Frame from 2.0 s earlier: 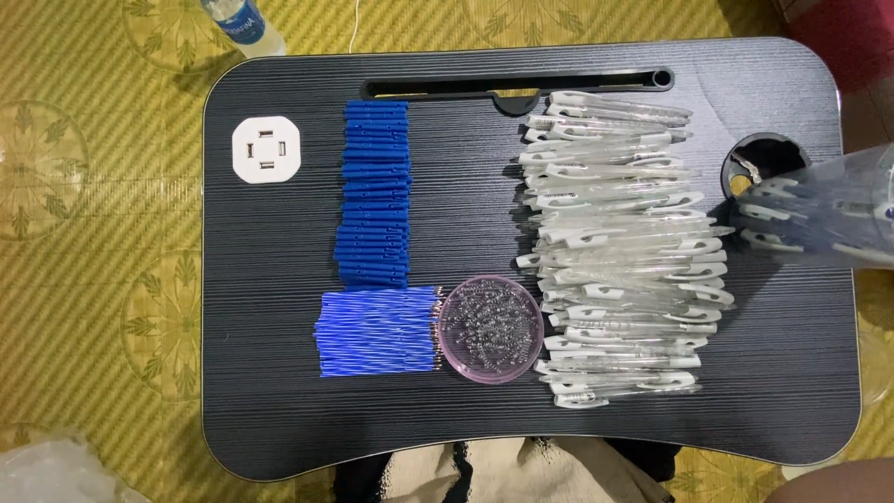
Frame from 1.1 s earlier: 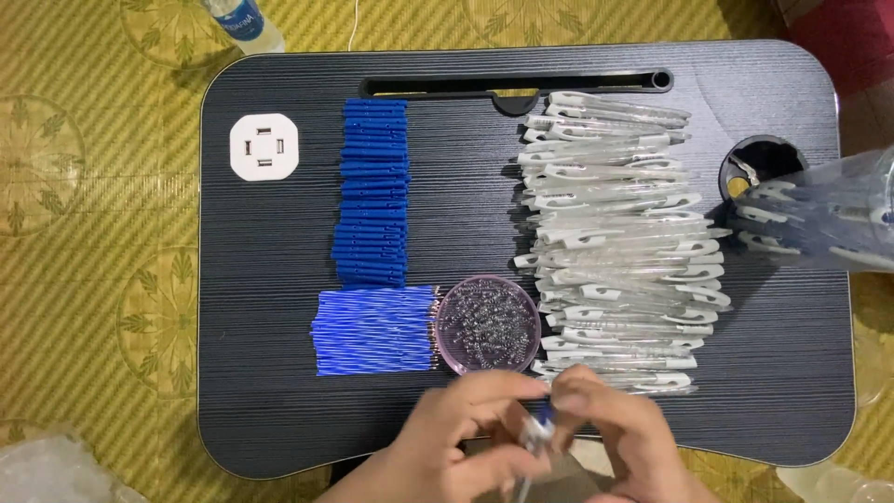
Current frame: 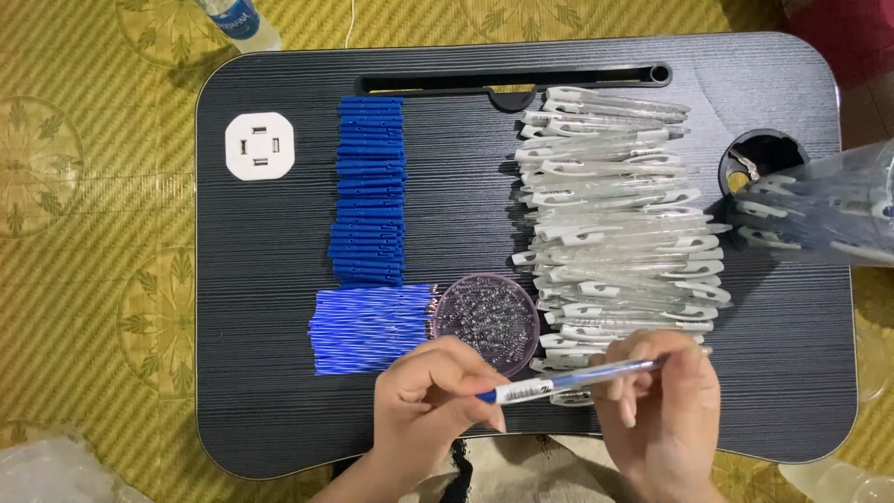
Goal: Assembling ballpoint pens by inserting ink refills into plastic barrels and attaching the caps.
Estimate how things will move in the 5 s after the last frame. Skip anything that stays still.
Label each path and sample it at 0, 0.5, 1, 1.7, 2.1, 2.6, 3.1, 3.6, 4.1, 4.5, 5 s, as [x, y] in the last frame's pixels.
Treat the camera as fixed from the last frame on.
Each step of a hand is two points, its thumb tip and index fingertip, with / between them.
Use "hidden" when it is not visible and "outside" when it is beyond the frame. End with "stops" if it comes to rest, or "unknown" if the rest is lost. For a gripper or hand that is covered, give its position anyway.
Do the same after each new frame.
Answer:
clear pen barrel with white clip: [587, 377] [649, 362] [668, 333] [670, 329] [667, 326] [613, 345] [677, 277] [687, 192] hidden hidden hidden
blue pen plunger: [487, 397] [439, 353] [361, 302] [370, 195] hidden hidden hidden hidden hidden hidden hidden
blue ink refill: [594, 376] [537, 356] [523, 330] [527, 324] [522, 321] [486, 341] [395, 324] [388, 324] hidden hidden hidden
left hand: [492, 407]/[475, 401] [401, 345]/[397, 358] [328, 334]/[316, 315] [338, 203]/[332, 201] [309, 191]/[314, 185] [460, 334]/[468, 331] [369, 332]/[377, 315] [366, 332]/[369, 319] [365, 334]/[365, 310] [355, 325]/[352, 300] [305, 309]/[295, 257]
right hand: [691, 356]/[642, 366] [771, 363]/[732, 364] [772, 329]/[734, 335] [771, 327]/[733, 330] [760, 322]/[729, 326] [704, 342]/[670, 343] [790, 292]/[796, 289] [773, 196]/[761, 164] [519, 273]/[516, 255] [510, 255]/[509, 259] [468, 330]/[463, 319]

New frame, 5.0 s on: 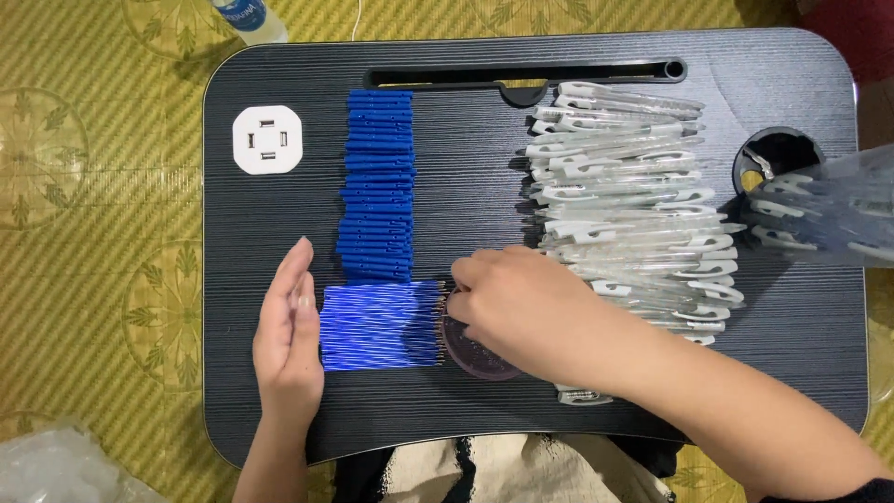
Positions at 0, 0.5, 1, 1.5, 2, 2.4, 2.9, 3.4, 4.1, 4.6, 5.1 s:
round pink dish of springs: [494, 326] [495, 326] [495, 325] [494, 329] [493, 327] [490, 323] [492, 337] [491, 345] [494, 359] [494, 329] [488, 315]
right hand: [474, 328]/[469, 317] [469, 336]/[464, 309] [517, 333]/[466, 278] [519, 337]/[462, 288] [512, 338]/[457, 287] [503, 332]/[452, 283] [506, 342]/[459, 295] [503, 346]/[466, 299] [501, 351]/[486, 312] [492, 336]/[467, 287] [470, 329]/[450, 288]

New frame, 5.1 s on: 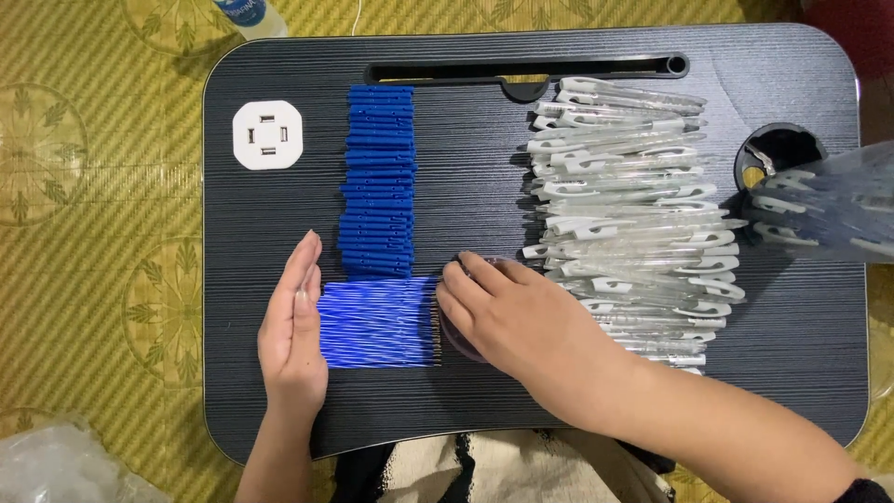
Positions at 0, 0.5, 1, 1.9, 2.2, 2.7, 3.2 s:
left hand: [306, 296]/[306, 244] [306, 296]/[307, 243] [306, 295]/[306, 242] [377, 350]/[363, 291] [424, 378]/[392, 304] [426, 393]/[392, 321] [420, 380]/[396, 310]
right hand: [472, 326]/[452, 284] [483, 313]/[457, 270] [466, 290]/[459, 279] [535, 345]/[503, 291] [616, 383]/[577, 325] [636, 379]/[601, 333] [630, 382]/[598, 337]

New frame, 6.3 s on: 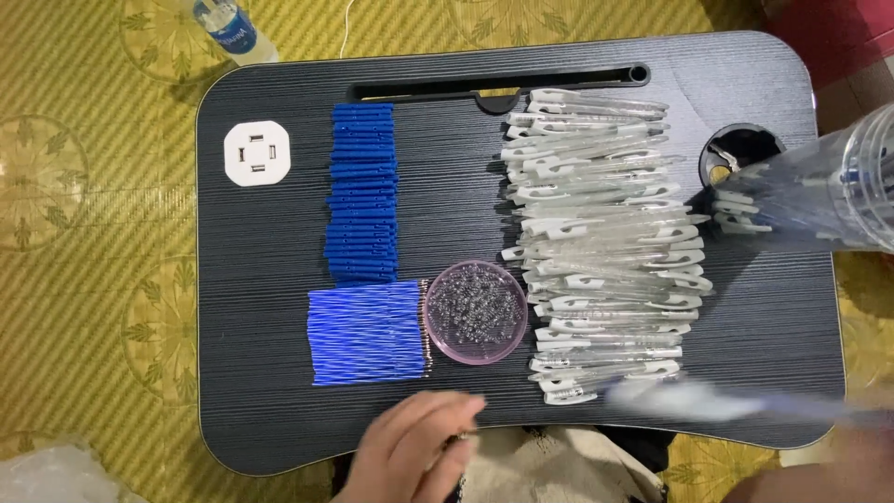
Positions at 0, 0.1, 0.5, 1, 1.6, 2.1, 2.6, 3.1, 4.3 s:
clear pen barrel with white clip: [726, 404] [650, 419] [585, 374] [585, 416] [674, 324] [670, 323] [669, 322] [668, 321] [705, 313]
blue pen plunger: [603, 395] [525, 427] [477, 397] [459, 386] [381, 323] [342, 238] [364, 180] [366, 154] hidden
blue ink refill: hidden [664, 418] [584, 374] [561, 407] [525, 334] [527, 333] [526, 330] [527, 329] [415, 320]
left hand: [473, 449]/[477, 407] [491, 447]/[486, 392] [485, 400]/[486, 393] [446, 363]/[447, 378] [345, 345]/[340, 334] [311, 252]/[299, 235] [336, 186]/[327, 181] [338, 162]/[332, 151] [386, 344]/[397, 319]
right hand: [868, 393]/[890, 363] [782, 399]/[810, 373] [632, 358]/[618, 368] [655, 425]/[638, 435] [734, 306]/[714, 310] [720, 307]/[703, 307] [717, 307]/[703, 306] [717, 306]/[703, 306] [726, 316]/[713, 300]

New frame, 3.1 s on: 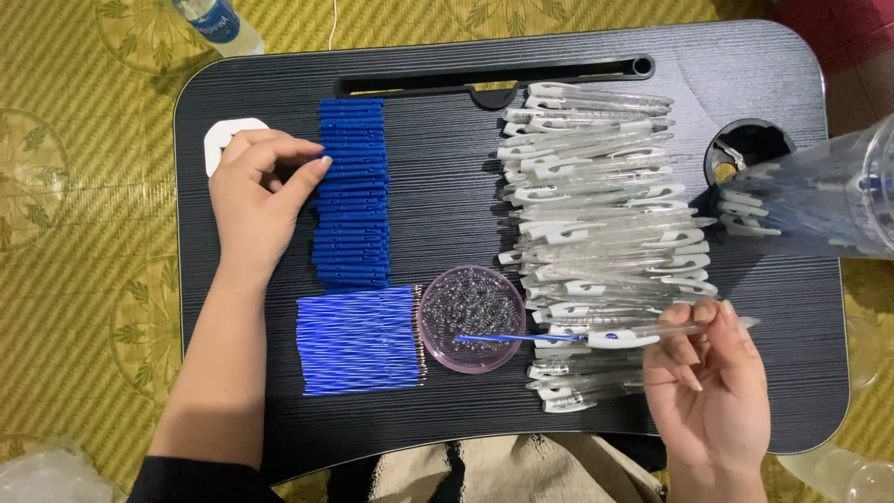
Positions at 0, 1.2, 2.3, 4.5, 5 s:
clear pen barrel with white clip: [670, 331] [710, 328] [623, 377] hidden hidden
blue ink refill: [524, 338] [407, 334] [364, 343] hidden hidden
left hand: [325, 166]/[318, 154] [377, 360]/[387, 333] [361, 367]/[362, 349] [349, 373]/[353, 360] [347, 374]/[352, 362]
right hand: [721, 316]/[707, 317] [732, 330]/[719, 314] [612, 382]/[621, 367] [845, 214]/[847, 178] unknown

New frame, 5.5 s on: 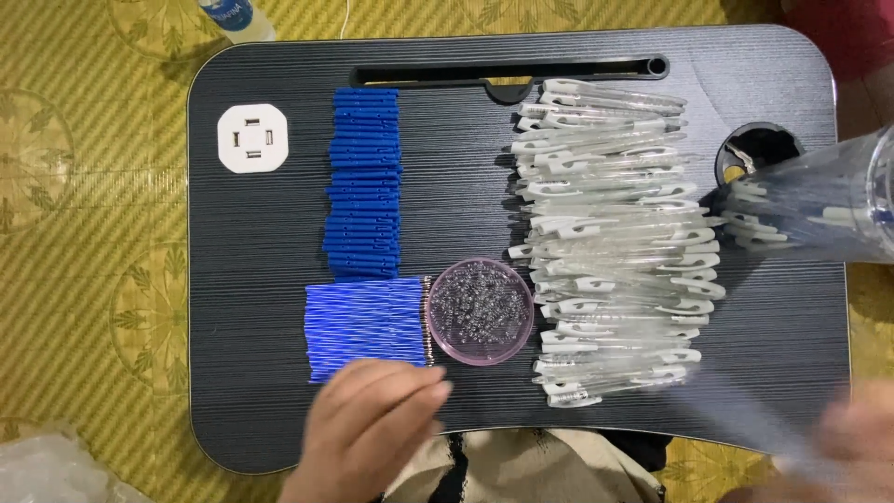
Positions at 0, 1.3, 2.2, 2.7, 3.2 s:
clear pen barrel with white clip: hidden [672, 329] [666, 328] [654, 333] [616, 349]
blue pen plunger: hidden [371, 332] [365, 176] hidden hidden
blue ink refill: hidden [561, 327] [561, 320] [544, 326] [432, 330]
left hand: [442, 418]/[440, 380] [327, 342]/[332, 338] [341, 185]/[335, 177] [380, 254]/[386, 246] [384, 347]/[399, 329]

